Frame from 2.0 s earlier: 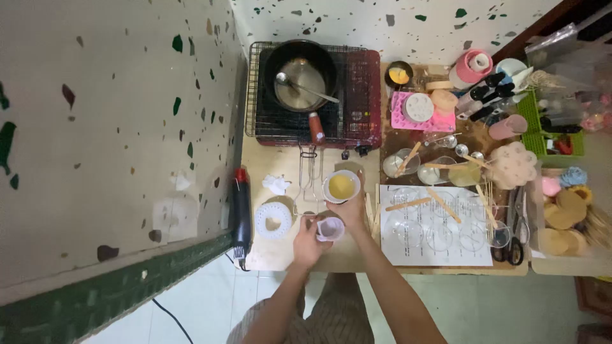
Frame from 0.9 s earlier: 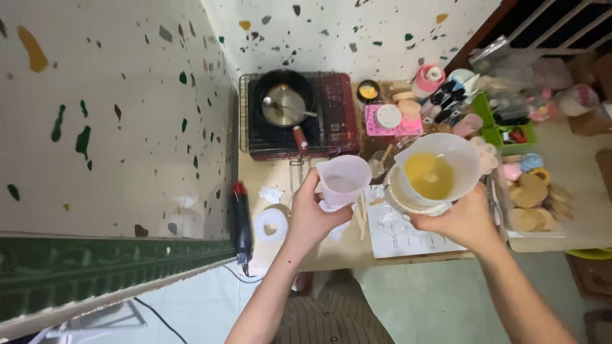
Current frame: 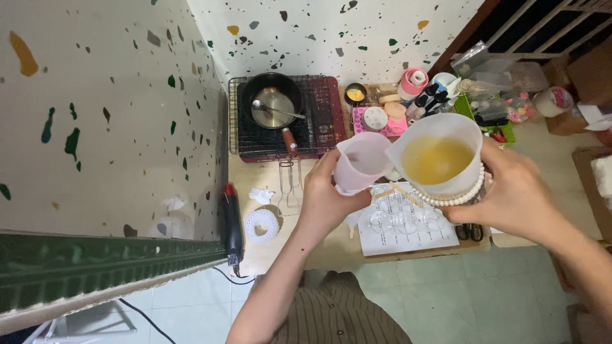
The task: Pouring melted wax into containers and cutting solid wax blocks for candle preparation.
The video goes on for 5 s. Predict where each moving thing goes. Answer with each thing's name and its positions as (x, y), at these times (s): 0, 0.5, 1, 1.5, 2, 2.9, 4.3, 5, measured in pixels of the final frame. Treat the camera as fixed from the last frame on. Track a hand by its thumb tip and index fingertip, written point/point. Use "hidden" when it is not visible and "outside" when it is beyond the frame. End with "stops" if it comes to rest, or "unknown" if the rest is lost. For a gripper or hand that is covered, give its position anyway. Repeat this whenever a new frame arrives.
large translucent white measuring cup: (439, 158) (440, 160) (442, 159) (445, 159) (446, 158) (445, 162) (448, 166) (455, 170)
small pink silicone cup: (362, 161) (362, 165) (360, 165) (361, 166) (362, 167) (362, 169) (364, 170) (370, 172)
left hand: (367, 192)/(353, 156) (368, 195)/(355, 156) (366, 195)/(353, 154) (366, 195)/(352, 154) (366, 197)/(353, 154) (366, 201)/(353, 161) (368, 200)/(356, 160) (373, 202)/(363, 163)
right hand: (447, 207)/(452, 142) (457, 213)/(462, 126) (466, 215)/(473, 119) (474, 213)/(478, 116) (480, 213)/(479, 115) (476, 216)/(477, 119) (477, 220)/(479, 123) (483, 228)/(487, 127)

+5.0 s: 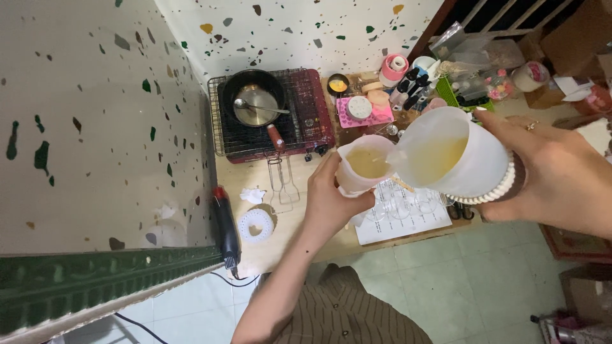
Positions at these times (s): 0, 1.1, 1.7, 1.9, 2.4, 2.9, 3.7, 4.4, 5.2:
large translucent white measuring cup: (452, 154) (350, 226) (330, 203) stops
small pink silicone cup: (366, 162) (320, 194) (307, 224) (311, 221) (352, 216) (417, 203) (475, 176) (432, 166) (426, 165)
crumpled white tissue: hidden hidden hidden hidden hidden hidden (457, 197) (387, 231) (386, 231)
left hand: (372, 192)/(359, 154) (339, 210)/(317, 174) (327, 237)/(302, 195) (330, 234)/(304, 192) (362, 234)/(347, 191) (423, 220)/(413, 183) (472, 199)/(455, 165) (395, 224)/(373, 203) (393, 225)/(373, 205)
right hand: (482, 209)/(480, 107) (331, 243)/(340, 223) (316, 216)/(332, 200) (330, 226)/(341, 211) (403, 284)/(392, 269) (434, 215)/(438, 194) (494, 185)/(497, 175) (445, 170)/(444, 162) (438, 166)/(439, 162)

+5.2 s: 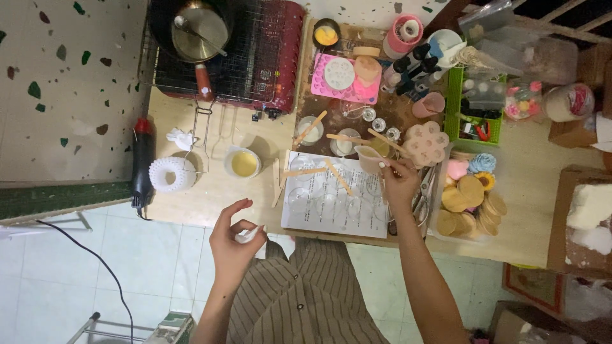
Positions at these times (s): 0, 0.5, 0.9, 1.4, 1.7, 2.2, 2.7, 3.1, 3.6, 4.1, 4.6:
small pink silicone cup: (371, 160) (372, 160) (381, 161) (370, 167) (366, 166) (363, 170) (364, 173) (363, 170) (364, 170) (364, 168) (363, 164)
crumpled white tissue: (248, 235) (248, 236) (246, 231) (231, 224) (223, 218) (227, 210) (224, 209) (220, 209) stops
left hand: (261, 231)/(248, 201) (262, 229)/(248, 201) (260, 226)/(246, 198) (245, 219)/(234, 191) (239, 215)/(228, 186) (242, 209)/(234, 177) (240, 208)/(233, 176) (236, 207)/(229, 176) (234, 208)/(226, 177) stops
right hand: (383, 165)/(387, 161) (384, 165)/(387, 157) (396, 171)/(399, 164) (381, 175)/(384, 171) (376, 174)/(380, 169) (372, 177)/(375, 171) (374, 175)/(378, 171) (375, 176)/(378, 169) (376, 176)/(379, 168) (374, 172)/(376, 164) (374, 168)/(375, 162)

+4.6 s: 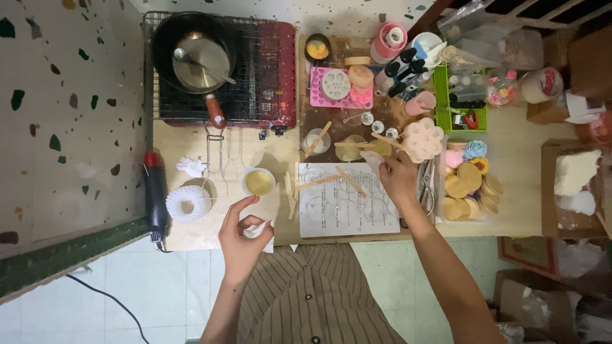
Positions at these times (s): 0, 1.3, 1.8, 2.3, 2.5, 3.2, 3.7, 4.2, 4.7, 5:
small pink silicone cup: (373, 161) (366, 157) (363, 155) (363, 153) (365, 152) (382, 156) outside outside (608, 329) (505, 249)
crumpled white tissue: (254, 229) (246, 232) (242, 236) (242, 237) (241, 237) (239, 242) (208, 254) (210, 313) (193, 337) (176, 271)
left hand: (268, 225)/(254, 197) (259, 228)/(246, 199) (255, 231)/(240, 203) (255, 232)/(240, 205) (254, 232)/(240, 205) (254, 239)/(244, 208) (207, 240)/(199, 222) (189, 298)/(194, 283) (164, 325)/(179, 308) (151, 254)/(167, 249)
right hand: (384, 164)/(384, 158) (375, 161)/(375, 156) (371, 160)/(371, 157) (369, 162)/(372, 161) (372, 159)/(374, 160) (393, 159)/(398, 154) outside outside outside (534, 270)/(543, 267)

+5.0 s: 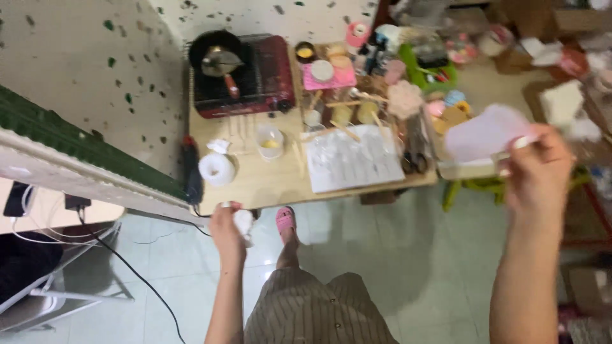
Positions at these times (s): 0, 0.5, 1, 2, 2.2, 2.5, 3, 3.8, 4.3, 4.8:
large translucent white measuring cup: (270, 142) (270, 142) (288, 151) (297, 69) (294, 60) (305, 61) (307, 56) (307, 49) (302, 47) (307, 54)
small pink silicone cup: (486, 136) (282, 194) (257, 195) (290, 110) (296, 106) (298, 103) stops
crumpled white tissue: (244, 225) (278, 216) (255, 218) (285, 139) (290, 136) (293, 134) stops
left hand: (227, 207)/(237, 207) (270, 190)/(287, 192) (248, 188)/(265, 184) (268, 110)/(288, 109) (273, 105)/(294, 106) (276, 101)/(297, 106) (280, 102)/(301, 108) (279, 102)/(298, 107) (279, 102)/(301, 109) (280, 103)/(304, 106)
right hand: (510, 142)/(516, 139) (293, 199)/(293, 185) (287, 178)/(307, 151) (338, 120)/(321, 79) (342, 111)/(319, 74) (349, 105)/(340, 80) (353, 98)/(342, 76) (358, 83)/(341, 58) (353, 80)/(342, 63) (362, 83)/(352, 72)

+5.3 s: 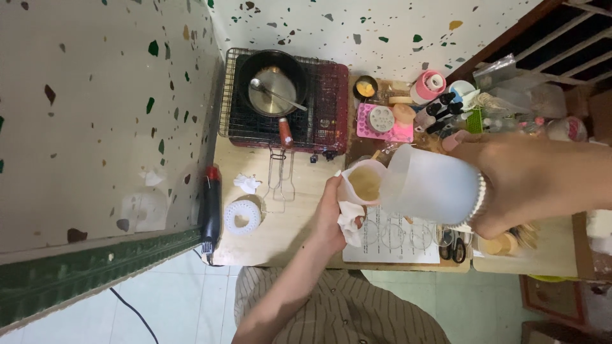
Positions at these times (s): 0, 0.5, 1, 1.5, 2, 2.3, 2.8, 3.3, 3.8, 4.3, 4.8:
large translucent white measuring cup: (430, 186) (433, 181) (429, 175) (417, 184) (402, 193) (322, 208) (309, 204) stops
small pink silicone cup: (363, 183) (366, 185) (363, 186) (356, 187) (325, 173) (306, 193) (317, 206) (374, 204) (418, 207) (428, 209) (417, 196)
crumpled white tissue: (351, 223) (354, 225) (353, 226) (350, 227) (316, 219) (303, 238) (311, 250) (352, 240) (395, 237) (412, 236) (349, 248)
left hand: (337, 174)/(365, 184) (340, 178)/(364, 187) (339, 179)/(363, 188) (336, 180)/(361, 186) (299, 166)/(327, 168) (289, 181)/(323, 184) (306, 195)/(331, 196) (346, 188)/(376, 202) (390, 191)/(417, 207) (407, 194)/(433, 200) (338, 218)/(354, 215)
right hand: (487, 230)/(457, 180) (501, 229)/(473, 190) (500, 223)/(478, 174) (461, 232)/(422, 172) (376, 228)/(395, 183) (306, 221)/(329, 201) (315, 210)/(317, 201) (397, 229)/(417, 197) (434, 225)/(445, 206) (450, 222)/(456, 214) (433, 200)/(434, 196)

